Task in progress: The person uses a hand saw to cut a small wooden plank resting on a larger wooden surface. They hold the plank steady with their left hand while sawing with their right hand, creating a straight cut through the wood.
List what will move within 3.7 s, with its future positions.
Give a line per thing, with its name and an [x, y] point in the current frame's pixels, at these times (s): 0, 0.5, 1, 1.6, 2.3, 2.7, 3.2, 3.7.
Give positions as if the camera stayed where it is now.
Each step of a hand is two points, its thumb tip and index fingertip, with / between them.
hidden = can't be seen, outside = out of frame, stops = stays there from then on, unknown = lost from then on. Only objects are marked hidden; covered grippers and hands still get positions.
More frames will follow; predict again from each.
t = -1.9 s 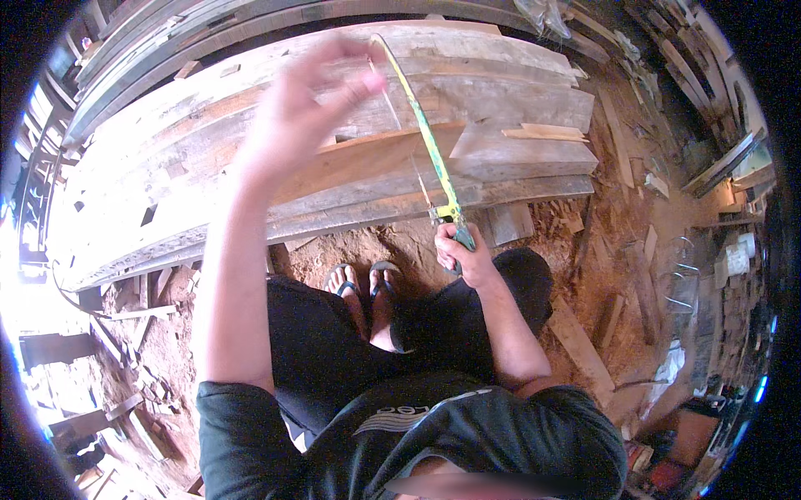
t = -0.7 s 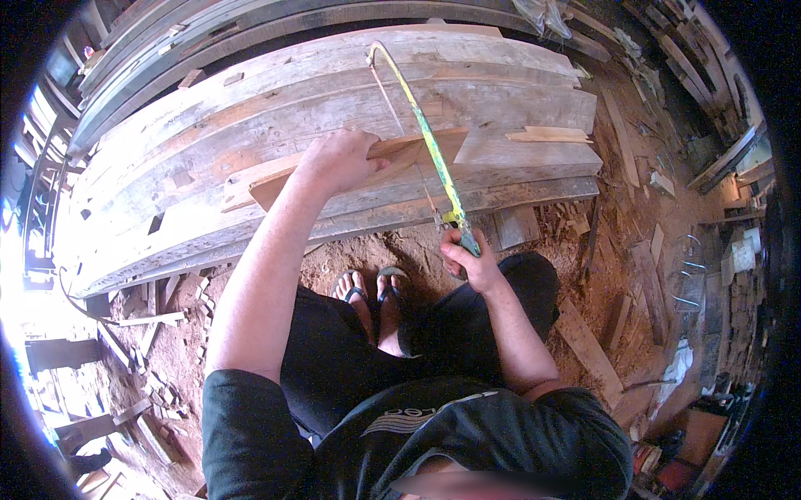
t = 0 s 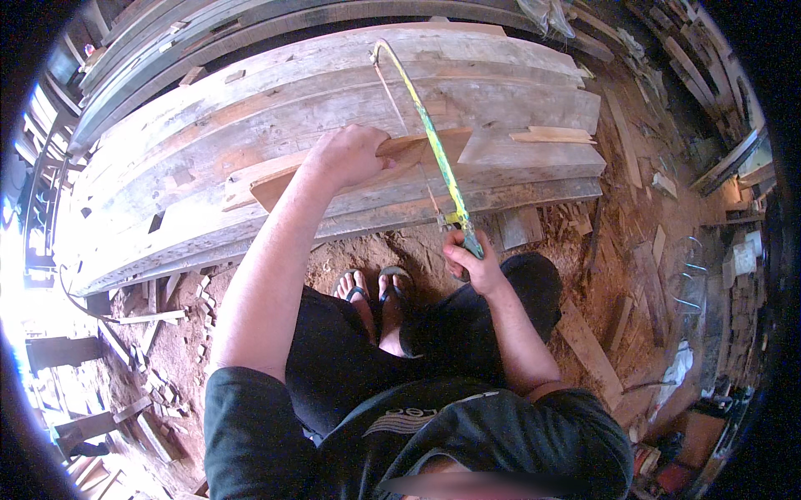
yellow-green hacksaw: [433, 142] [440, 147] [439, 146] [439, 152] [447, 163] [445, 156] stops
right hand: [442, 250]/[447, 251] [452, 256]/[455, 261] [454, 250]/[458, 256] [454, 258]/[458, 264] [465, 276]/[468, 279] [461, 269]/[462, 270] [455, 256]/[459, 264] [463, 257]/[459, 261]

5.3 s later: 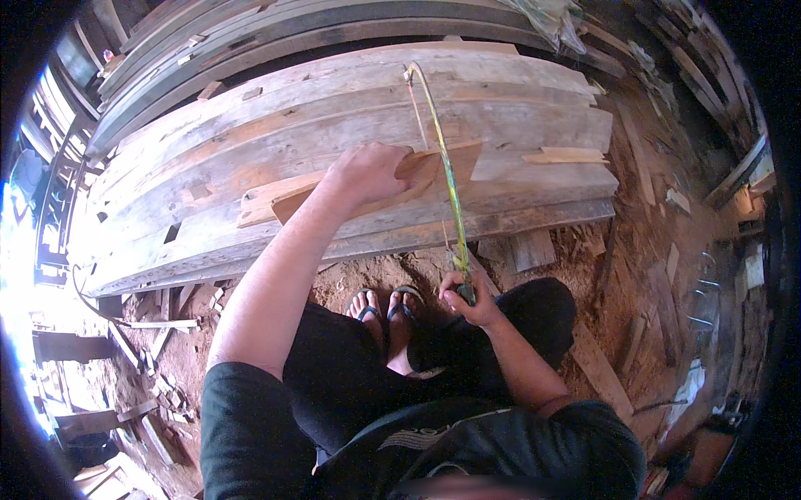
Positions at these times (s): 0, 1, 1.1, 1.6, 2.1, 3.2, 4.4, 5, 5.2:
thin brown wooden plank: [379, 180] [380, 185] [380, 184] [404, 174] [404, 174] [376, 183] [379, 183] [371, 178] [369, 177]
left hand: [407, 185]/[404, 157] [408, 190]/[398, 168] [408, 191]/[397, 169] [412, 205]/[418, 185] outside [394, 180]/[388, 160] [402, 185]/[400, 162] [393, 178]/[390, 152] [393, 179]/[385, 151]
right hand: [442, 297]/[444, 297] [438, 296]/[441, 297] [438, 296]/[441, 297] [437, 293]/[438, 294] [438, 290]/[438, 293] [448, 290]/[445, 291] [478, 272]/[464, 281] [449, 274]/[449, 276] [445, 271]/[444, 279]

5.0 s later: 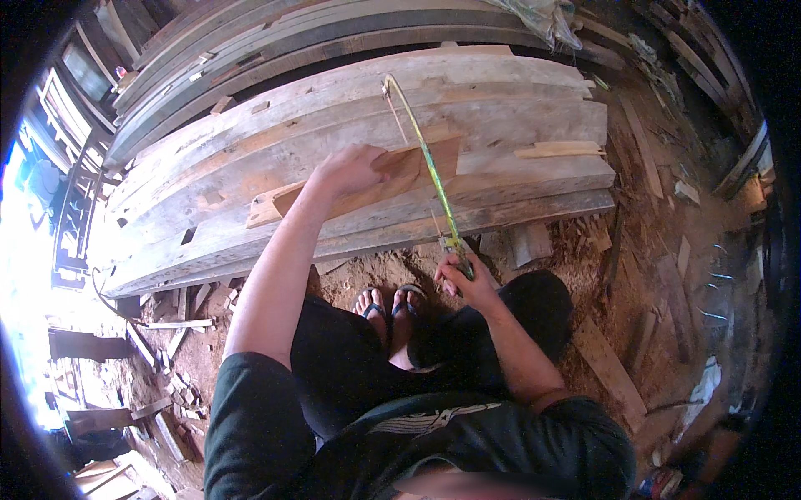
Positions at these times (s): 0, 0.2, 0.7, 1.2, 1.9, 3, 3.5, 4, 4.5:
yellow-green hacksaw: [432, 171] [428, 172] [431, 172] [428, 168] [447, 190] [447, 184] [432, 184] [458, 181] [451, 153]
thin brown wooden plank: [368, 180] [366, 180] [363, 178] [366, 178] [375, 187] [377, 194] [374, 192] [391, 187] [391, 194]
left hand: [386, 179]/[384, 155] [386, 180]/[379, 154] [386, 183]/[373, 160] [387, 182]/[377, 159] [395, 193]/[383, 177] [394, 194]/[384, 178] [383, 196]/[376, 178] [407, 191]/[402, 168] [408, 199]/[406, 176]
right hand: [441, 267]/[443, 269] [437, 264]/[438, 272] [443, 256]/[442, 269] [442, 257]/[446, 263] [474, 280]/[475, 288] [473, 287]/[470, 295] [459, 287]/[464, 293] [470, 285]/[473, 294] [464, 238]/[465, 248]

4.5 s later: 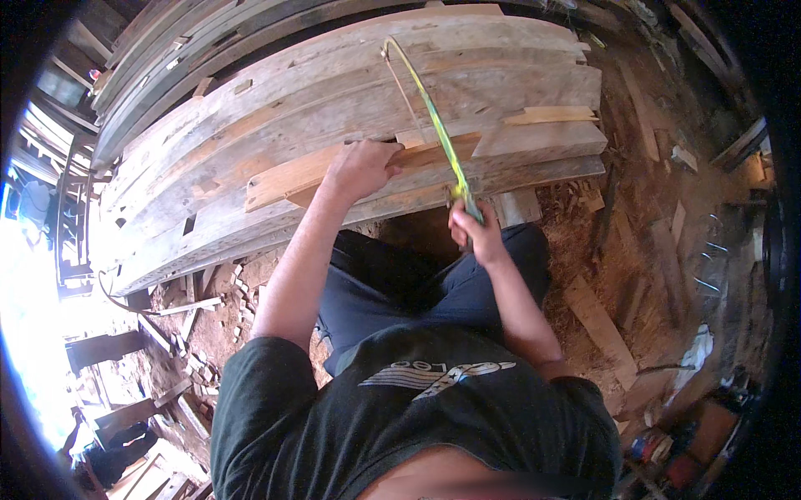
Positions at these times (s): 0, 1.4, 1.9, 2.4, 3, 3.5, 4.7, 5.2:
yellow-green hacksaw: [438, 129] [446, 149] [448, 141] [428, 106] [442, 127] [459, 166] [446, 139] [457, 172]
left hand: [398, 173]/[396, 150] [399, 161]/[396, 138] [396, 154]/[396, 134] [396, 156]/[395, 134] [402, 164]/[398, 143] [400, 155]/[397, 137] [410, 160]/[397, 148] [408, 157]/[398, 144]
right hand: [454, 210]/[455, 219] [457, 251]/[458, 257] [465, 226]/[466, 231] [432, 168]/[432, 175] [447, 216]/[449, 220] [469, 269]/[468, 273] [458, 237]/[459, 242] [467, 281]/[469, 281]

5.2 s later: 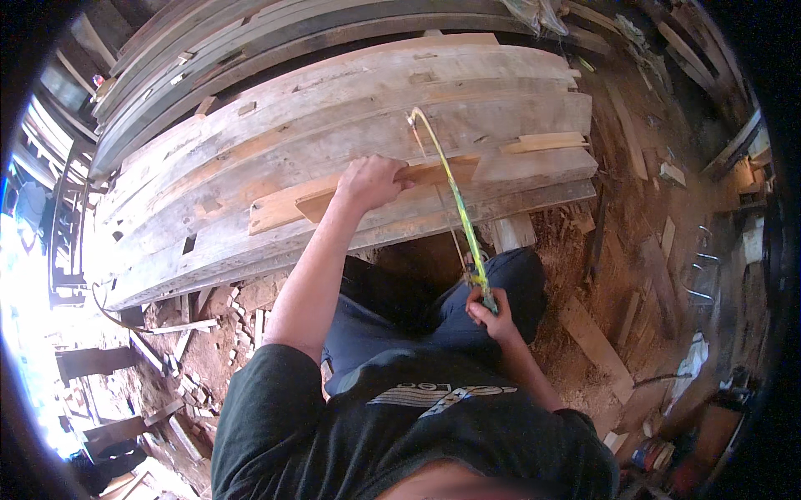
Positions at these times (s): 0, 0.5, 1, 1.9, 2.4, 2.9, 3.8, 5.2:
yellow-green hacksaw: [457, 200] [454, 193] [452, 184] [449, 185] [436, 147] [446, 167] [439, 148] [431, 159]
left hand: [412, 185]/[401, 173] [410, 181]/[399, 166] [407, 179]/[399, 163] [409, 182]/[398, 165] [410, 185]/[399, 170] [411, 187]/[400, 172] [408, 179]/[395, 167] [420, 193]/[419, 195]
right hand: [467, 304]/[470, 304] [468, 290]/[467, 292] [468, 283]/[467, 286] [456, 279]/[458, 284] [442, 222]/[443, 227] [456, 253]/[457, 262] [444, 226]/[445, 235] [440, 234]/[446, 245]

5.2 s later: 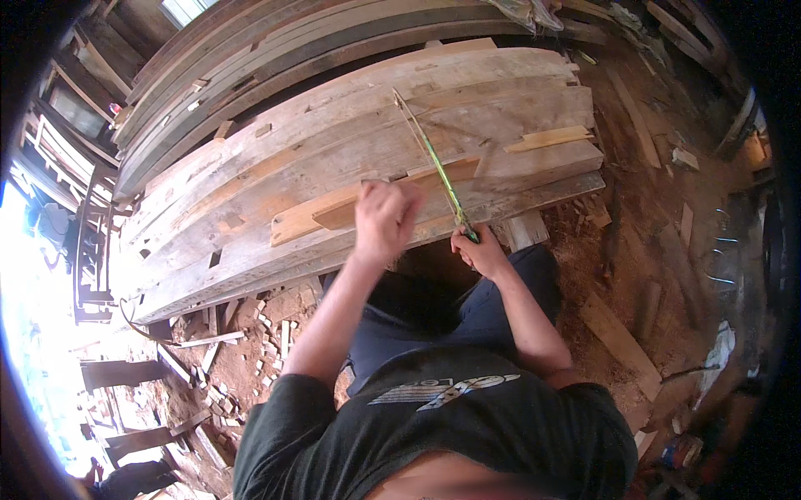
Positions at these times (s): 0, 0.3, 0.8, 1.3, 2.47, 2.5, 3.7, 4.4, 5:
yellow-green hacksaw: [437, 165] [436, 165] [442, 175] [441, 175] [443, 180] [442, 180] [443, 178] stops
left hand: [420, 194]/[419, 196] outside unknown
right hand: [451, 236]/[457, 246] [452, 236]/[458, 250] [451, 239]/[456, 251] [451, 248]/[456, 259] [453, 250]/[459, 263] [453, 250]/[459, 263] [453, 251]/[457, 261] [456, 251]/[461, 262] [460, 252]/[464, 263]

